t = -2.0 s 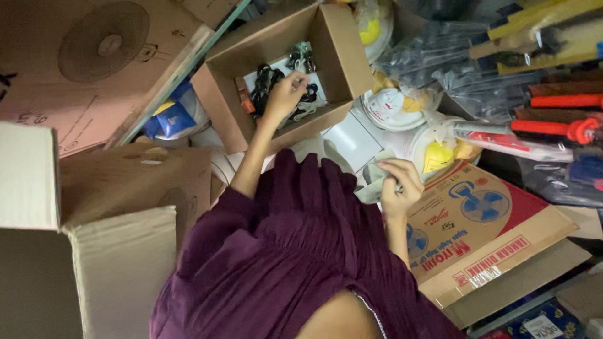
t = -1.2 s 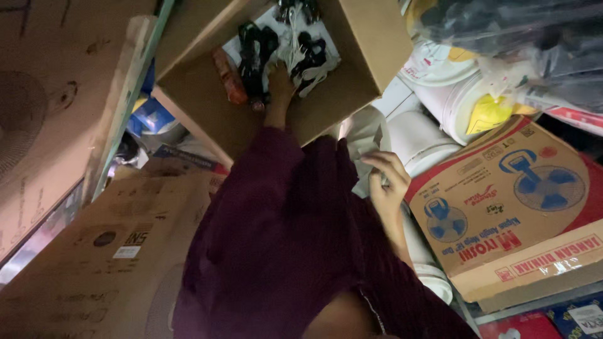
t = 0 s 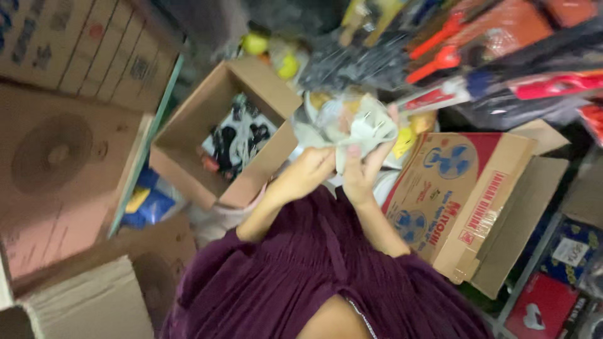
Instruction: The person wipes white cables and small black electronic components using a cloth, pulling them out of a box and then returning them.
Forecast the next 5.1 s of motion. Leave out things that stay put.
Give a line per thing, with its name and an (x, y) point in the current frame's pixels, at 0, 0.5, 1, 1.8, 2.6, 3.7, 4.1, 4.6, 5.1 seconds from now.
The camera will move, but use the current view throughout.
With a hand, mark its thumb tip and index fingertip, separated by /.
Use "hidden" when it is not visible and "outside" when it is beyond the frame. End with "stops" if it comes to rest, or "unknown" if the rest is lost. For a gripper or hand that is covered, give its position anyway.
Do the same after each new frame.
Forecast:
pale green cloth: (363, 137) (392, 137) (399, 150) (328, 158) (375, 181) (300, 164) (380, 199) (376, 186) (303, 184)
bundled white power cable: (366, 127) (363, 156) (331, 140) (307, 161) (307, 178) (286, 164) (321, 182) (323, 191) (299, 172)
left hand: (338, 154)/(339, 165) (363, 151)/(359, 174) (313, 148)/(326, 155) (304, 178)/(301, 176) (308, 187)/(298, 191) (303, 183)/(301, 173) (308, 197)/(309, 184) (304, 203)/(308, 192) (299, 178)/(308, 172)
right hand: (360, 144)/(386, 103) (383, 134)/(391, 134) (444, 134)/(412, 112) (323, 157)/(321, 149) (451, 173)/(424, 150) (296, 164)/(305, 151) (393, 170)/(386, 157) (429, 167)/(400, 151) (303, 179)/(301, 158)

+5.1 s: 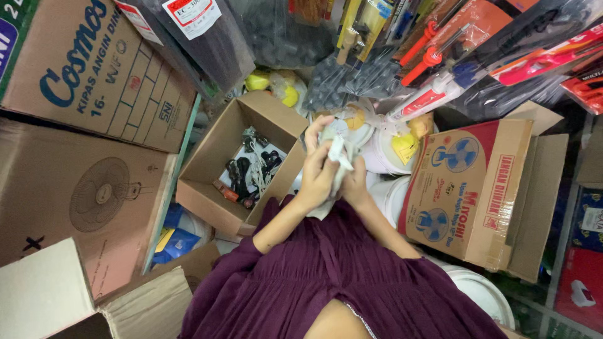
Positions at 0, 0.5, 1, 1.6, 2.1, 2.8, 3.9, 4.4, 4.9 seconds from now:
pale green cloth: (339, 169) (355, 157) (343, 171) (363, 169) (335, 150) (325, 165) (374, 127) (354, 146) (402, 151)
bundled white power cable: (337, 153) (333, 135) (341, 124) (313, 107) (325, 115) (313, 116) (349, 146) (342, 159) (359, 156)
left hand: (339, 157)/(344, 153) (341, 162)/(333, 140) (334, 130)/(340, 123) (293, 105)/(305, 98) (315, 114)/(322, 109) (299, 109)/(308, 110) (348, 152)/(353, 137) (350, 164)/(351, 158) (349, 158)/(350, 156)
right hand: (339, 163)/(332, 148) (342, 160)/(355, 151) (354, 167)/(346, 150) (388, 123)/(372, 118) (334, 154)/(344, 129) (332, 152)/(327, 147) (367, 133)/(365, 124) (355, 154)/(360, 143) (449, 129)/(396, 129)

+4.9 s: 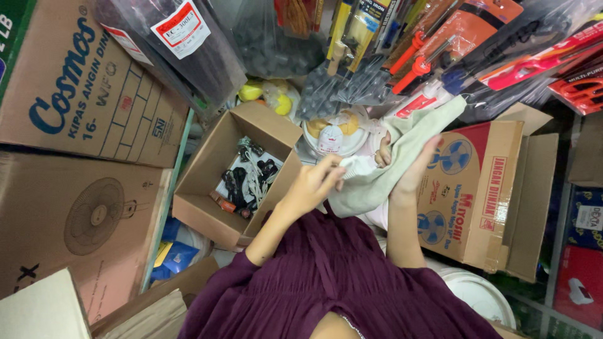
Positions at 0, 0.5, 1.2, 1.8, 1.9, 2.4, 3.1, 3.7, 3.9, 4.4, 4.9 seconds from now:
pale green cloth: (396, 160) (397, 157) (346, 183) (349, 178) (346, 180) (359, 168) (401, 106) (440, 33) (440, 18) (390, 58) hidden
bundled white power cable: (352, 168) (372, 163) (352, 159) (341, 147) (345, 147) (364, 138) (413, 24) outside outside outside hidden
left hand: (343, 170)/(344, 168) (358, 173)/(362, 170) (343, 161)/(342, 160) (335, 154)/(336, 151) (338, 155)/(340, 151) (354, 150)/(357, 151) (417, 54)/(409, 35) outside outside outside outside
right hand: (440, 137)/(388, 139) (387, 171)/(370, 167) (339, 182)/(343, 163) (356, 167)/(349, 157) (341, 177)/(341, 165) (359, 166)/(359, 150) (393, 112)/(389, 108) (425, 27)/(434, 11) (423, 18)/(425, 5) outside outside

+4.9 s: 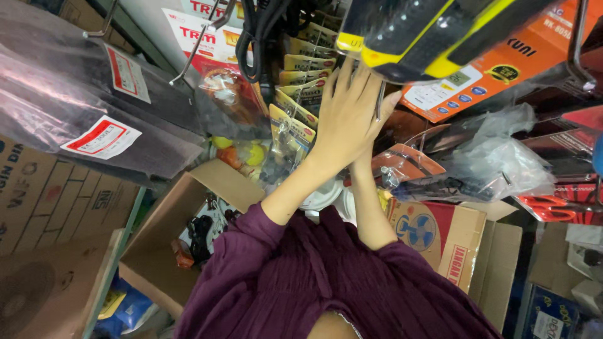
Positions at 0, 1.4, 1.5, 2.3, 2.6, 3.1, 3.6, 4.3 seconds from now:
pale green cloth: hidden (279, 309) (277, 310) (286, 290) (287, 290) (287, 286) (287, 282) (284, 281)
left hand: (395, 97)/(379, 65) (208, 254)/(205, 248) (220, 255)/(218, 253) (237, 245)/(241, 249) (240, 250)/(237, 244) (225, 249)/(225, 235) unknown
right hand: (360, 109)/(359, 87) (280, 300)/(284, 294) (280, 300)/(284, 295) (284, 297)/(288, 292) (287, 294)/(291, 290) (287, 290)/(291, 284) (287, 285)/(291, 280) (284, 283)/(287, 279)

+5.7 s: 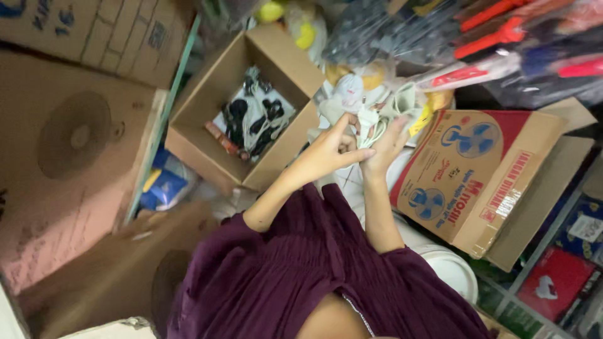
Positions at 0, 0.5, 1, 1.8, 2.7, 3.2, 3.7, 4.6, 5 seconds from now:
pale green cloth: (399, 105) (411, 140) (431, 121) (436, 160) (422, 162) (411, 179) (393, 164) (385, 184) (390, 185)
bundled white power cable: (369, 130) (391, 160) (423, 151) (450, 160) (444, 157) (437, 159) (431, 158) (409, 153) (417, 158)
left hand: (368, 154)/(361, 131) (384, 161)/(382, 136) (411, 157)/(399, 125) (418, 168)/(416, 142) (418, 161)/(413, 147) (412, 164)/(407, 145) (405, 151)/(399, 130) (386, 139)/(385, 133) (390, 141)/(392, 144)
right hand: (404, 116)/(390, 108) (409, 152)/(431, 120) (423, 125)/(417, 112) (496, 123)/(497, 106) (424, 156)/(421, 142) (462, 139)/(428, 133) (392, 176)/(382, 142) (400, 169)/(391, 148) (419, 169)/(393, 151)

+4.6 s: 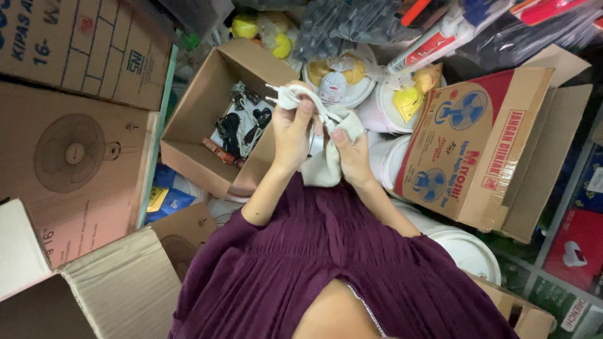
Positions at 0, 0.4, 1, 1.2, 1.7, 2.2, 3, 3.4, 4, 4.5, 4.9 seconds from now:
pale green cloth: (332, 151) (337, 151) (351, 137) (400, 122) (374, 107) (411, 88) (387, 99) (397, 110) (363, 126) (359, 160) (365, 164)
bundled white power cable: (303, 100) (313, 104) (281, 113) (285, 113) (350, 122) (375, 112) (367, 103) (381, 106) (356, 106) (355, 127) (352, 142)
left hand: (308, 101)/(311, 98) (312, 102)/(319, 107) (276, 108)/(280, 113) (300, 114)/(297, 112) (356, 137)/(357, 122) (361, 125)/(367, 115) (359, 114)/(359, 102) (362, 125)/(362, 113) (346, 126)/(348, 120) (341, 135)/(351, 139) (337, 142)/(346, 150)
right hand: (338, 132)/(334, 117) (357, 130)/(337, 120) (384, 120)/(365, 111) (437, 123)/(402, 98) (367, 110)/(372, 104) (412, 109)/(408, 80) (374, 108)/(386, 87) (414, 91)/(402, 95) (363, 113)/(361, 99) (387, 108)/(364, 117) (381, 136)/(359, 121)

